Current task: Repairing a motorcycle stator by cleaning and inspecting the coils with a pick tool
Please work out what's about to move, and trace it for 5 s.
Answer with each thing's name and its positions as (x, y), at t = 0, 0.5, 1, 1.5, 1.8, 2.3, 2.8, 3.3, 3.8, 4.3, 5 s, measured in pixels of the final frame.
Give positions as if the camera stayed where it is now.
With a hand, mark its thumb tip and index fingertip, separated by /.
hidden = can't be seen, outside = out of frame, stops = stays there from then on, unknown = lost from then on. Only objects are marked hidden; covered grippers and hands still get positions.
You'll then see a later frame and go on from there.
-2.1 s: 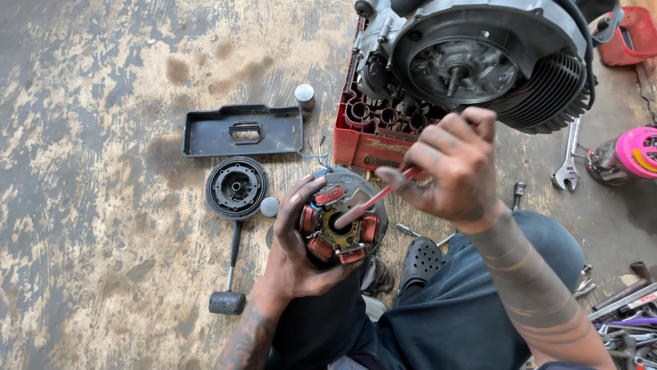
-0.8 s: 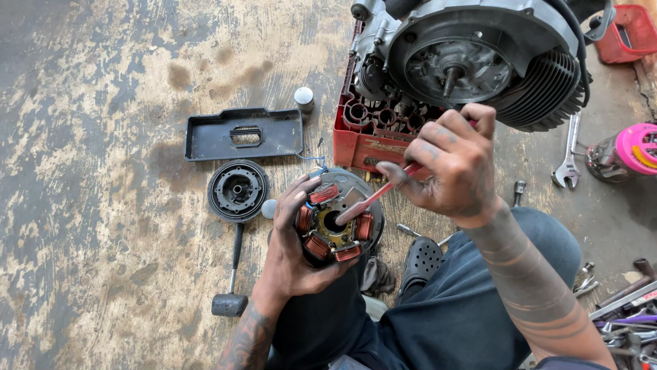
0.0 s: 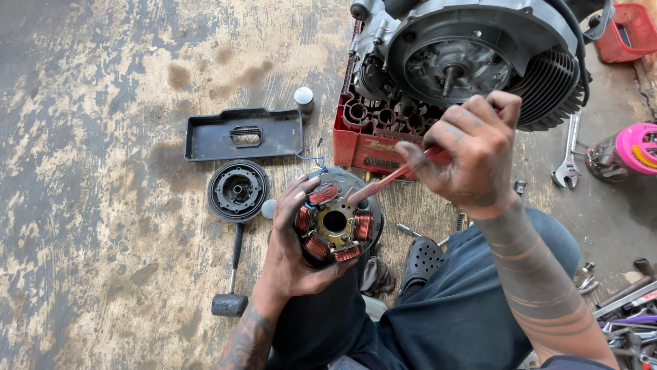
red toothbrush: (413, 165) (400, 176) (400, 175) (414, 162) (413, 163) (398, 180) (410, 169) (407, 172) (400, 182) (420, 163) (413, 172)
right hand: (394, 148)/(428, 151) (382, 159)/(419, 159) (386, 155)/(419, 156) (399, 142)/(431, 147) (397, 145)/(429, 148) (385, 158)/(418, 159) (396, 148)/(428, 151) (393, 151)/(426, 154) (388, 157)/(423, 158) (405, 142)/(436, 146) (403, 148)/(434, 152)

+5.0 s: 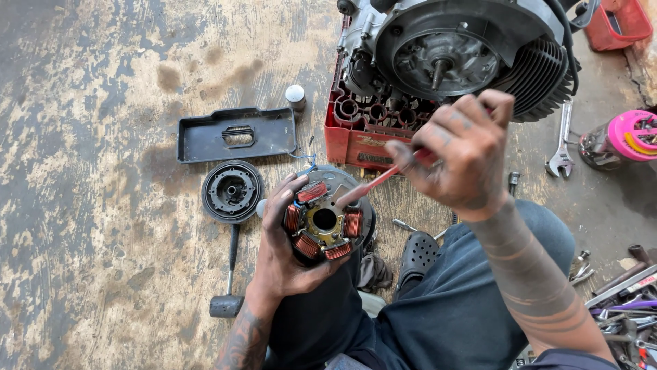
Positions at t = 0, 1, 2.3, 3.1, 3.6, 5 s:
red toothbrush: (400, 168) (397, 169) (408, 160) (410, 158) (396, 164) (377, 183)
right hand: (389, 143)/(422, 147) (388, 144)/(421, 148) (395, 133)/(425, 143) (402, 130)/(432, 142) (384, 140)/(416, 148) (364, 163)/(399, 162)

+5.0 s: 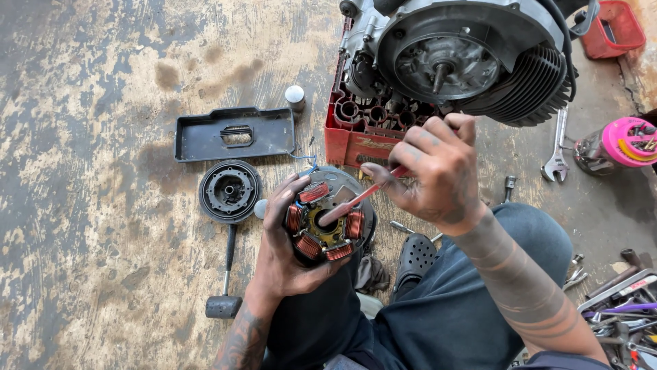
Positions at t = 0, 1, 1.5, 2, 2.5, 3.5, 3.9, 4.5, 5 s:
red toothbrush: (379, 185) (386, 176) (391, 173) (391, 172) (382, 181) (390, 172) (394, 166) (395, 165) (384, 184)
right hand: (367, 165)/(401, 164) (368, 172)/(408, 163) (373, 163)/(412, 160) (373, 165)/(410, 160) (369, 169)/(408, 163) (373, 163)/(409, 161) (378, 157)/(415, 158) (377, 157)/(415, 155) (373, 165)/(409, 164)

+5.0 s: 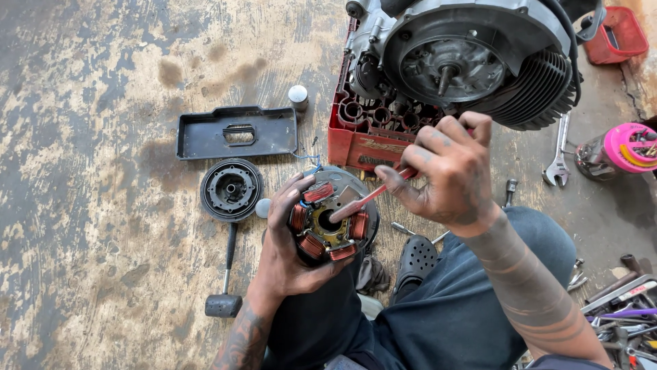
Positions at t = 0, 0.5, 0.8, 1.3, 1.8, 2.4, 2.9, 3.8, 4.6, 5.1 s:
red toothbrush: (390, 185) (402, 174) (402, 175) (405, 169) (391, 182) (391, 182) (400, 172) (401, 172) (385, 183) (378, 190)
right hand: (379, 166)/(415, 166) (390, 154)/(428, 161) (390, 155)/(427, 161) (392, 154)/(426, 158) (381, 161)/(418, 165) (381, 162)/(416, 163) (385, 154)/(422, 159) (387, 154)/(422, 160) (371, 167)/(401, 164) (366, 172)/(402, 168)

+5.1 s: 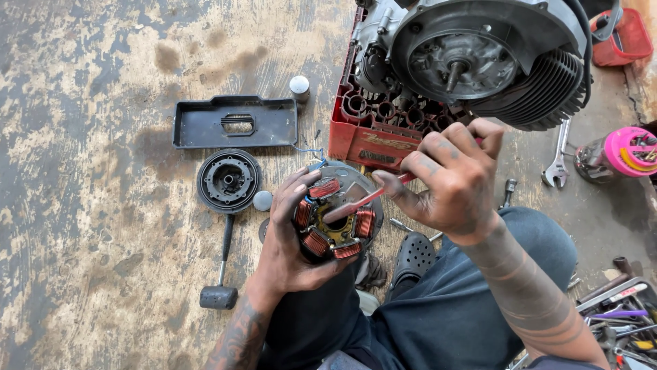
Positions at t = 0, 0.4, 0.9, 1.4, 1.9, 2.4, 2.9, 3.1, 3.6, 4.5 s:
red toothbrush: (387, 188) (403, 178) (402, 180) (418, 163) (399, 181) (410, 169) (402, 178) (400, 182) (414, 166) (404, 174)
right hand: (376, 169)/(412, 166) (389, 160)/(425, 162) (393, 155)/(426, 161) (403, 144)/(437, 153) (392, 156)/(425, 164) (399, 149)/(430, 158) (390, 157)/(423, 163) (389, 158)/(424, 165) (398, 148)/(432, 157) (393, 152)/(426, 163)

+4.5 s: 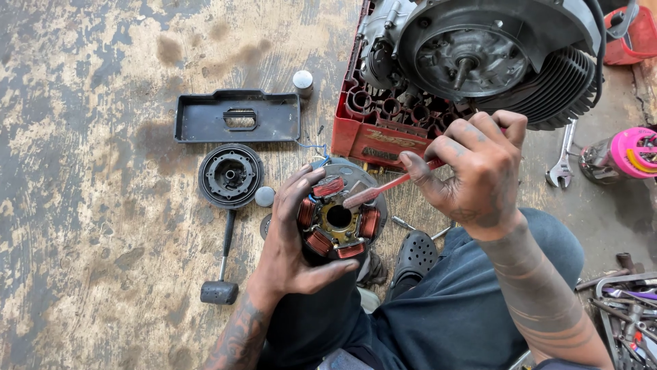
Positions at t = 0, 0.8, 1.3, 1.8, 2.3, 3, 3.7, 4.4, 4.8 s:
red toothbrush: (411, 175) (380, 160) (371, 170) (373, 172) (369, 171) (372, 168) (409, 174) hidden hidden
round stator plate with copper coils: (340, 213) (339, 216) (341, 218) (341, 217) (341, 218) (338, 214) (323, 234) stops
left hand: (352, 264)/(311, 181) (327, 193)/(328, 185) (328, 179)/(320, 184) (318, 173)/(314, 182) (310, 172)/(311, 185) (277, 150)/(289, 159) (259, 155)/(258, 139) (459, 212)/(406, 70) (415, 205)/(415, 107)
right hand: (400, 152)/(433, 164) (383, 166)/(368, 169) (377, 179)/(361, 174) (376, 180)/(363, 175) (372, 180)/(362, 175) (375, 179)/(363, 174) (410, 164)/(415, 147) (309, 301)/(366, 152) (307, 295)/(320, 195)

